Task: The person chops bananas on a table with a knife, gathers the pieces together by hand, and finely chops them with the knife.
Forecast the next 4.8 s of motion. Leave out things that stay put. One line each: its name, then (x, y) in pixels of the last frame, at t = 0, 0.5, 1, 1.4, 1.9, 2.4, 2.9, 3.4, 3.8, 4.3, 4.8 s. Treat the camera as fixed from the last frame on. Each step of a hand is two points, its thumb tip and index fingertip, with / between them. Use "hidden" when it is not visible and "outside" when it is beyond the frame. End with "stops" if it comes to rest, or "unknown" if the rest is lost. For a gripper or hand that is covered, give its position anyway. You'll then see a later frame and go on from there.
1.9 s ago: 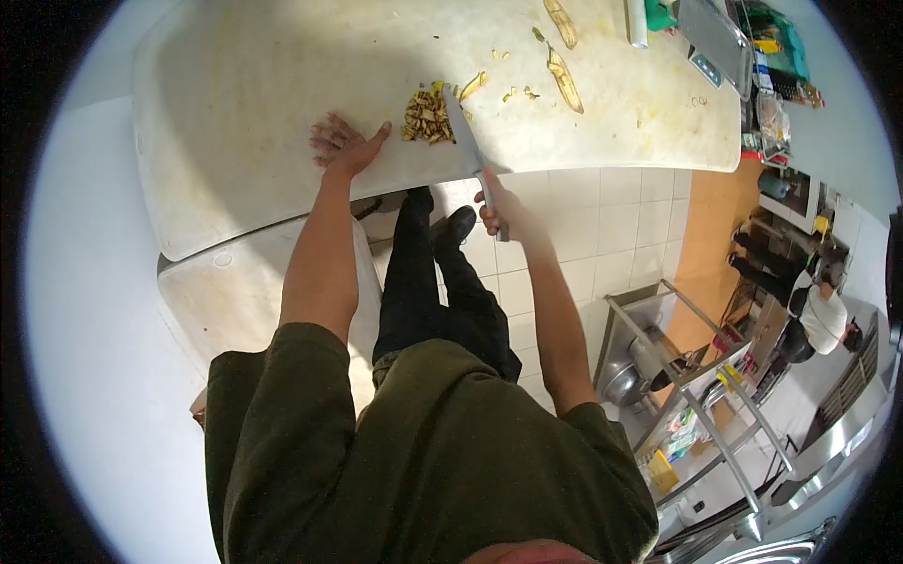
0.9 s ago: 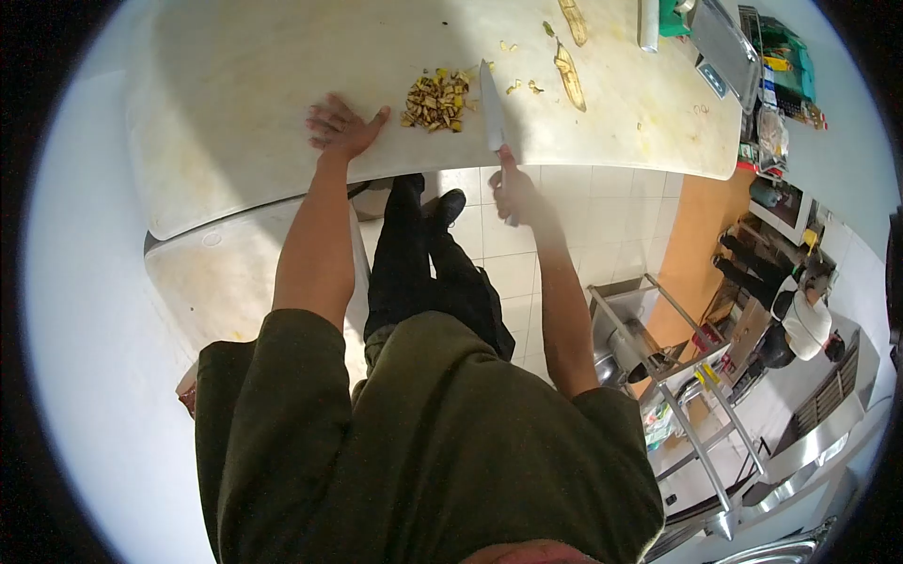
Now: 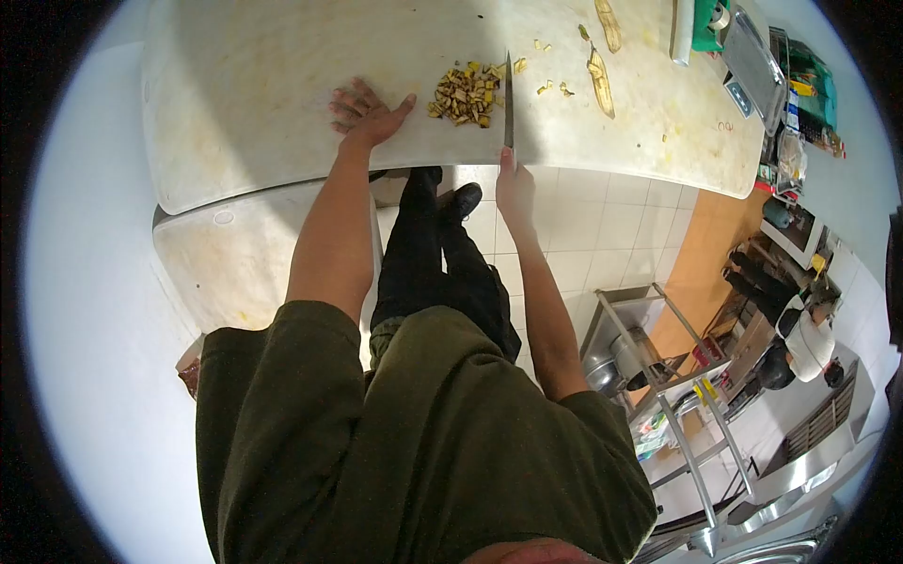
steel chef's knife: (509, 127) (495, 123) (525, 122) (523, 123) (523, 128) (545, 126) (535, 137) (566, 138) (553, 149) (571, 124) (566, 124)
pile of chopped banana pieces: (466, 94) (461, 94) (466, 93) (466, 93) (466, 93) (466, 93) (480, 118) (477, 101) (477, 101) (481, 88) (481, 90)
left hand: (417, 100)/(353, 83) (420, 100)/(352, 84) (417, 97)/(353, 82) (417, 98)/(353, 82) (419, 101)/(352, 84) (408, 108)/(363, 84) (512, 99)/(510, 86) (472, 87)/(467, 89) (441, 76)/(434, 62) (478, 108)/(446, 67) (477, 105)/(452, 50)
right hand: (506, 150)/(502, 176) (499, 144)/(509, 167) (521, 147)/(521, 166) (514, 148)/(518, 169) (523, 154)/(518, 185) (540, 152)/(521, 181) (532, 164)/(520, 198) (548, 168)/(538, 180) (539, 178)/(540, 184) (558, 156)/(563, 158) (542, 164)/(552, 165)

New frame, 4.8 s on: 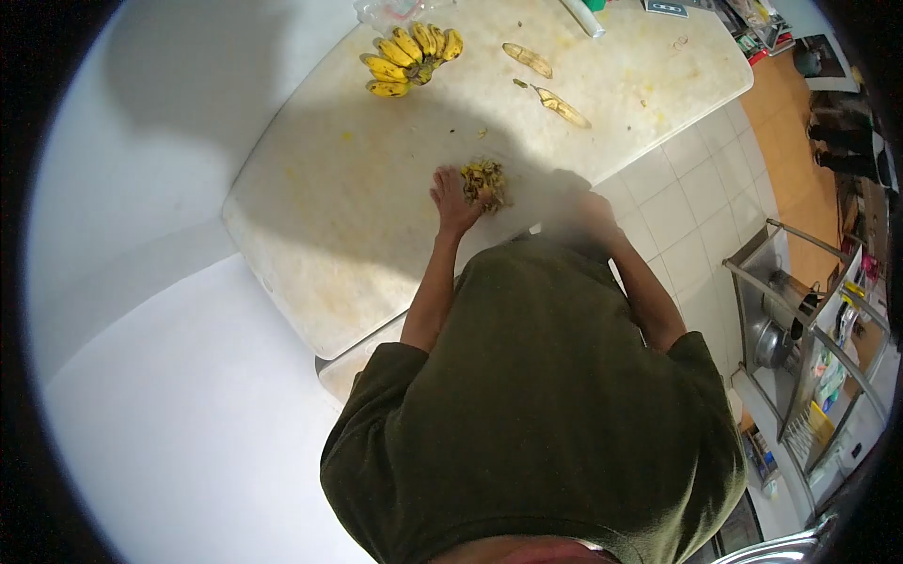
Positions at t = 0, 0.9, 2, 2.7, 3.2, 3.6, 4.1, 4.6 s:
steel chef's knife: (552, 163) (544, 169) (533, 199) (553, 196) (543, 166) (553, 172) stops
left hand: (492, 194)/(451, 168) (488, 215)/(461, 186) (511, 208)/(474, 174) (515, 193)/(499, 163) (460, 221)/(457, 216) (468, 203)/(463, 200) (426, 211)/(430, 212) (504, 187)/(489, 184)
right hand: (561, 203)/(571, 197) (571, 206)/(580, 200) (537, 236)/(549, 230) (557, 228)/(565, 220) (552, 209)/(565, 197) (585, 199)/(601, 190) (649, 235)/(653, 238) (671, 137)/(675, 134)

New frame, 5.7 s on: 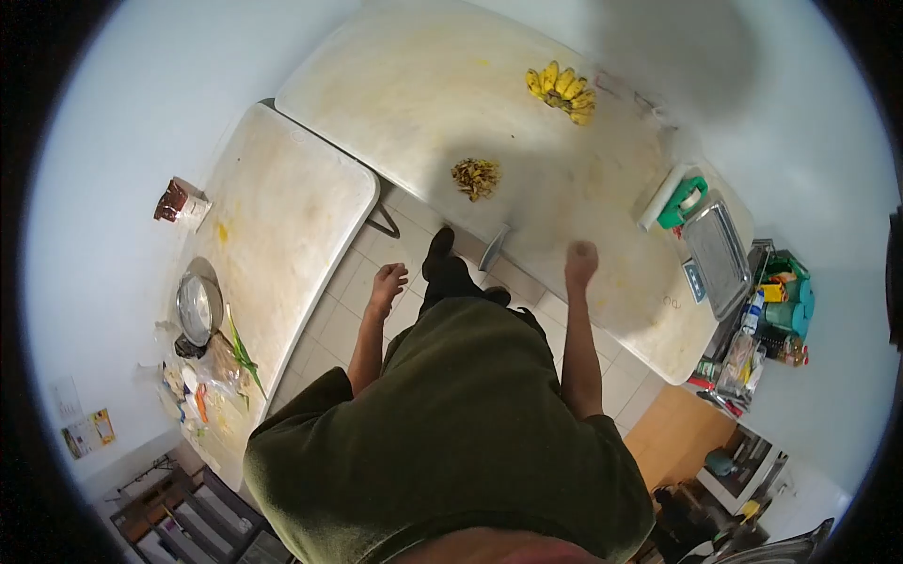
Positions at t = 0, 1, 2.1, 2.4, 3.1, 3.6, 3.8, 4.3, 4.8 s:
left hand: (401, 265)/(402, 267) (474, 125)/(482, 117) (493, 105)/(525, 119) (495, 83)/(521, 94) (491, 151)/(498, 139) (415, 70)/(420, 72) outside unknown
right hand: (572, 242)/(577, 242) (508, 131)/(510, 135) (463, 120)/(494, 103) (545, 123)/(521, 122) (521, 129)/(494, 130) (575, 190)/(562, 189) (554, 208)/(548, 208) (535, 214)/(528, 211) (521, 234)/(513, 231)

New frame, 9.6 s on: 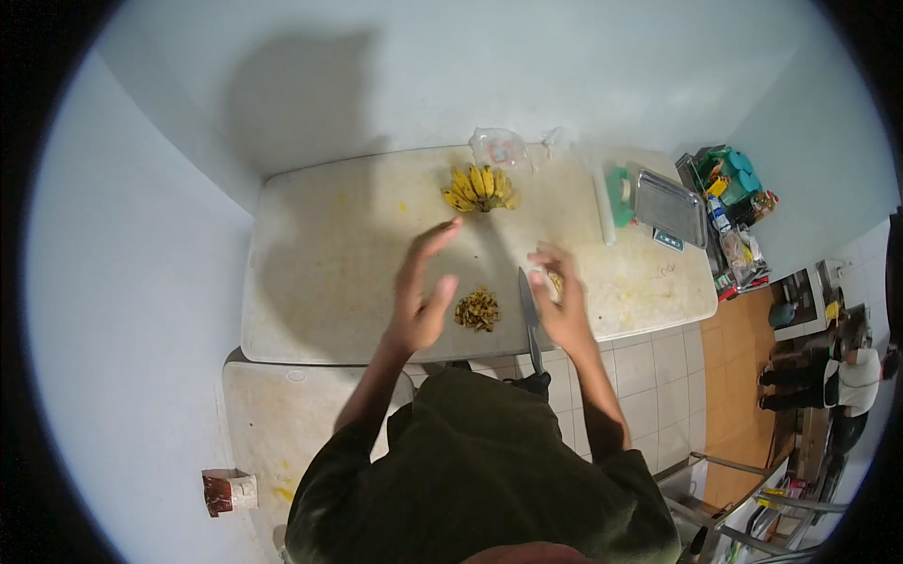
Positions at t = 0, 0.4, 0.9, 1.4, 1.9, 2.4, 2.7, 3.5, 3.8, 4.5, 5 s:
steel chef's knife: (531, 316) (531, 316) (531, 316) (531, 316) (531, 316) (531, 313) (535, 309) (555, 322) (573, 329) (557, 338) (518, 332)
left hand: (452, 293)/(445, 238) (476, 337)/(464, 311) (478, 345)/(466, 319) (474, 353)/(462, 330) (477, 356)/(465, 337) (473, 357)/(464, 337) (468, 357)/(462, 336) (500, 369)/(477, 348) (502, 371)/(478, 351) (496, 366)/(484, 356) (479, 346)/(464, 331)
right hand: (536, 291)/(553, 261) (515, 343)/(541, 330) (522, 351)/(540, 334) (524, 352)/(536, 335) (526, 352)/(537, 335) (519, 350)/(534, 336) (524, 347)/(537, 336) (550, 344)/(554, 346) (573, 349)/(578, 345) (563, 352)/(568, 351) (516, 340)/(523, 329)

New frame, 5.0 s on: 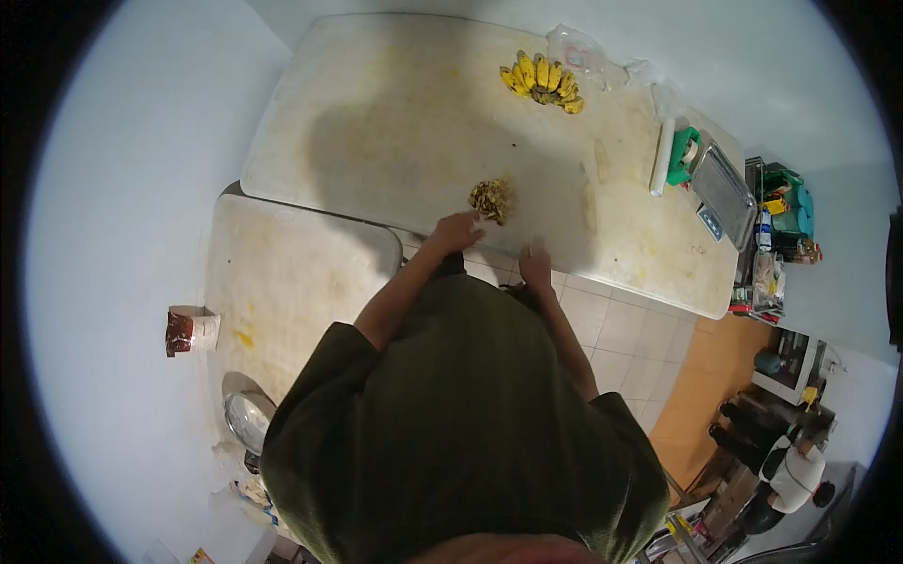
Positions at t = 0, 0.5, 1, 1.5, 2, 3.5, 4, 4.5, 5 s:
steel chef's knife: (531, 237) (535, 239) (501, 224) (511, 224) (515, 237) (514, 223) (514, 209) (511, 215) (539, 236)
left hand: (484, 236)/(474, 215) (508, 231)/(493, 178) (479, 220)/(471, 176) (497, 221)/(498, 168) (493, 216)/(490, 172) (488, 226)/(473, 181) (487, 226)/(474, 182) (490, 227)/(475, 181) (435, 181)/(431, 170)
right hand: (525, 245)/(535, 237) (523, 276)/(535, 272) (489, 255)/(500, 252) (508, 257)/(520, 250) (500, 270)/(511, 266) (508, 248)/(515, 247) (508, 246)/(516, 242) (508, 246)/(516, 243) (523, 265)/(528, 266)

